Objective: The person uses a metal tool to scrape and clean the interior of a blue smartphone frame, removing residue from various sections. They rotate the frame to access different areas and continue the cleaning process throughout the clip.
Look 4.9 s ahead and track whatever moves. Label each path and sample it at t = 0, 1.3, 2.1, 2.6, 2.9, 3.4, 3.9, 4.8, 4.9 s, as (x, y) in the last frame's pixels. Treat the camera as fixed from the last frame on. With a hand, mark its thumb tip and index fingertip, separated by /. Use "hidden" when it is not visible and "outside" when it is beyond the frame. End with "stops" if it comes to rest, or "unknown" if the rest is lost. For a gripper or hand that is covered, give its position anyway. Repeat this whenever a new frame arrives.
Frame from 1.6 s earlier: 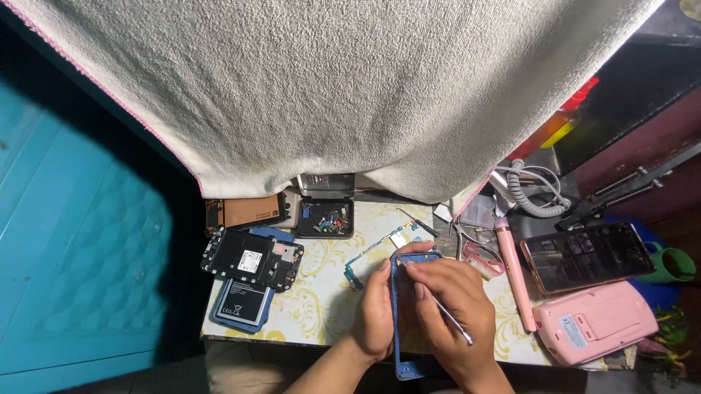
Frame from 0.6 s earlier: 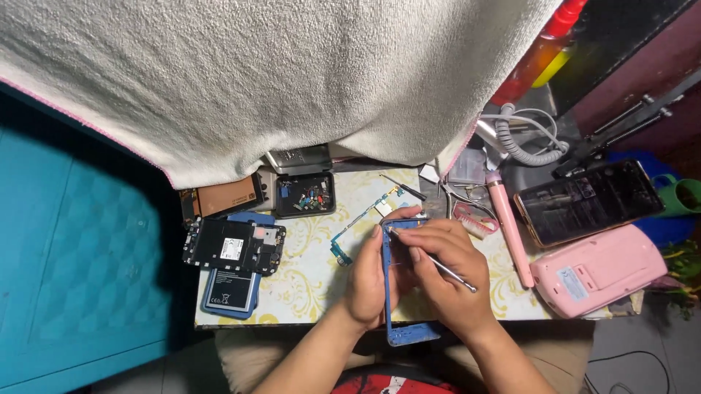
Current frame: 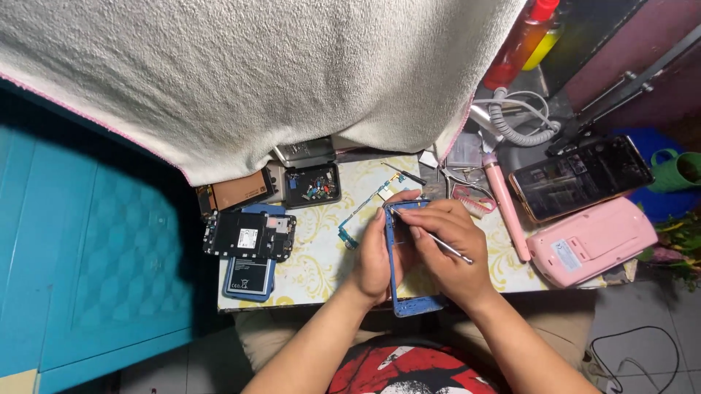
blue smartphone frame: (405, 243) (412, 241) (411, 240) (412, 241) (411, 240) (410, 239) (408, 239) (396, 232) (397, 231)
thin metal scraping tool: (434, 239) (447, 240) (448, 239) (449, 239) (460, 239) (461, 236) (458, 236) (433, 236) (433, 234)
left hand: (382, 209)/(418, 195) (384, 213)/(418, 195) (383, 210)/(418, 194) (383, 211)/(417, 193) (383, 213)/(416, 191) (381, 213)/(415, 191) (376, 215)/(411, 192) (362, 213)/(399, 187) (364, 212)/(401, 186)
right hand: (415, 228)/(404, 218) (430, 225)/(418, 219) (435, 230)/(421, 221) (432, 228)/(420, 220) (443, 223)/(432, 221) (445, 220)/(433, 217) (443, 221)/(432, 216) (421, 230)/(411, 217) (421, 229)/(411, 216)

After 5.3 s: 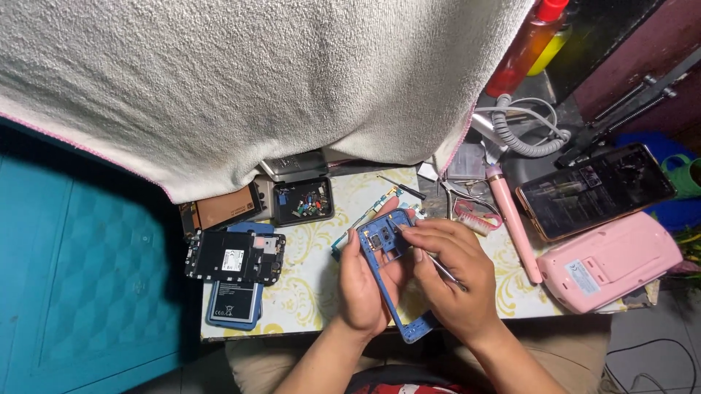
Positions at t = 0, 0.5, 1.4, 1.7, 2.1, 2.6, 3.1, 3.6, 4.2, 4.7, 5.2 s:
blue smartphone frame: (393, 251) (395, 254) (399, 254) (398, 254) (397, 259) (399, 257) (403, 259) (401, 260) (403, 271) stops
thin metal scraping tool: (432, 257) (442, 258) (451, 256) (442, 259) (440, 261) (448, 260) (448, 260) (459, 252) (449, 229) stops
left hand: (354, 231)/(395, 203) (358, 232)/(401, 207) (360, 234)/(405, 208) (358, 232)/(405, 209) (359, 230)/(409, 211) (361, 231)/(410, 209) (363, 231)/(411, 211) (365, 233)/(411, 209) (373, 241)/(419, 217) (372, 238)/(421, 217) (374, 237)/(429, 222)
right hand: (418, 250)/(407, 237) (428, 247)/(416, 238) (439, 245)/(426, 235) (428, 253)/(416, 240) (426, 256)/(412, 246) (436, 255)/(422, 245) (436, 257)/(421, 247) (437, 239)/(427, 223) (417, 230)/(422, 232) (420, 232)/(424, 226) (427, 232)/(430, 226)

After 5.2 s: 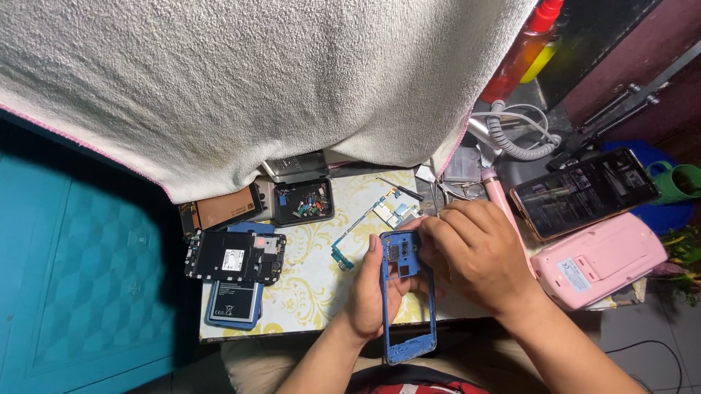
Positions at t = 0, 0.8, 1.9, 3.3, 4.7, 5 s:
thin metal scraping tool: (449, 224) (502, 254) (448, 270) (449, 272) (456, 273) (457, 273)
left hand: (373, 236)/(426, 222) (367, 235)/(419, 220) (356, 235)/(406, 215) (361, 236)/(411, 217) (360, 235)/(413, 219) (366, 233)/(419, 221)
right hand: (425, 231)/(429, 225) (484, 236)/(463, 236) (429, 258)/(420, 245) (435, 262)/(426, 245) stops

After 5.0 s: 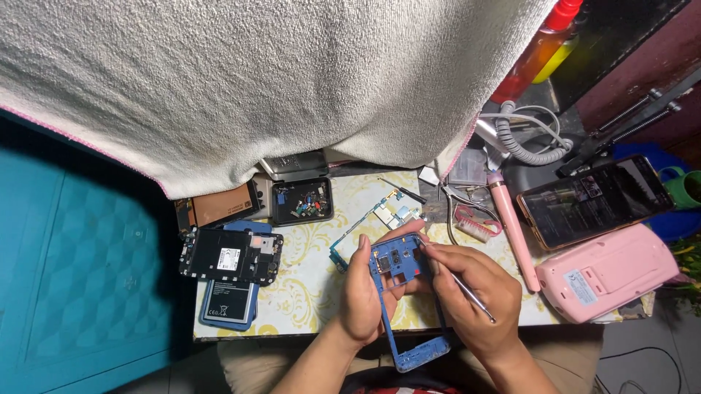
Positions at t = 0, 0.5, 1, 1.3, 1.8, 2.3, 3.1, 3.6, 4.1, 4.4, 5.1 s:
blue smartphone frame: (404, 276) (408, 282) (410, 291) (409, 292) (408, 282) (391, 272) (418, 271) (414, 260) (414, 256) stops
thin metal scraping tool: (458, 281) (464, 259) (450, 242) (450, 240) (495, 282) (480, 279) (475, 252) (445, 293) (418, 273) (413, 272) (407, 270)
left hand: (364, 237)/(420, 225) (369, 244)/(421, 227) (373, 259)/(417, 231) (372, 258)/(415, 229) (358, 249)/(412, 225) (333, 258)/(380, 221) (355, 238)/(419, 233) (370, 243)/(408, 227) (361, 235)/(409, 226) (368, 236)/(410, 226) (371, 233)/(410, 224)
right hand: (440, 270)/(432, 252) (427, 253)/(431, 233) (435, 249)/(433, 253) (427, 242)/(438, 249) (483, 258)/(459, 228) (457, 278)/(456, 262) (454, 248)/(446, 242) (426, 290)/(417, 277) (409, 284)/(405, 270) (401, 279)/(392, 264) (395, 280)/(386, 261)

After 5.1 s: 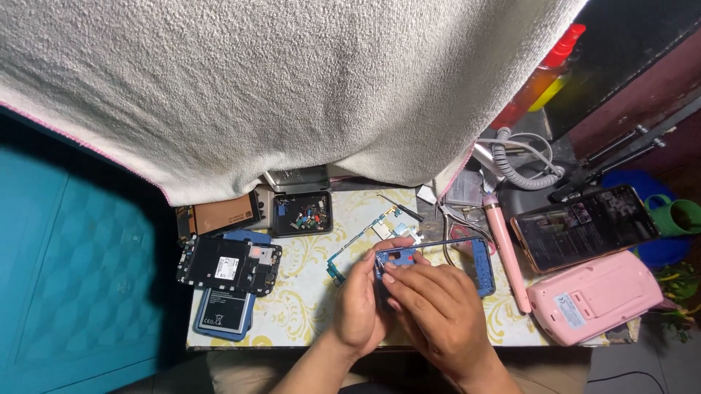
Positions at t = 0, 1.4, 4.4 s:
right hand: (393, 299)/(384, 280) (406, 296)/(395, 278) outside/(509, 393)

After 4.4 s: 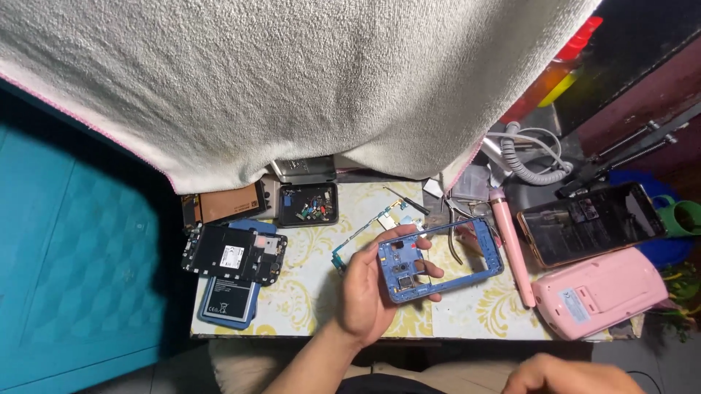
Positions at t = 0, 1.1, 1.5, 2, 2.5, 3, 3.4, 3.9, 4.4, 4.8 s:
thin metal scraping tool: hidden (414, 283) (420, 279) (447, 288) (455, 286) (452, 287) (450, 284) (455, 285) (449, 285) (449, 285)
right hand: outside/(510, 389) (411, 291)/(411, 286) (414, 289)/(418, 285) (434, 279)/(437, 275) (442, 274)/(445, 273) (441, 277)/(443, 276) (436, 274)/(441, 279) (443, 272)/(450, 278) (437, 274)/(441, 276) (438, 278)/(442, 278)

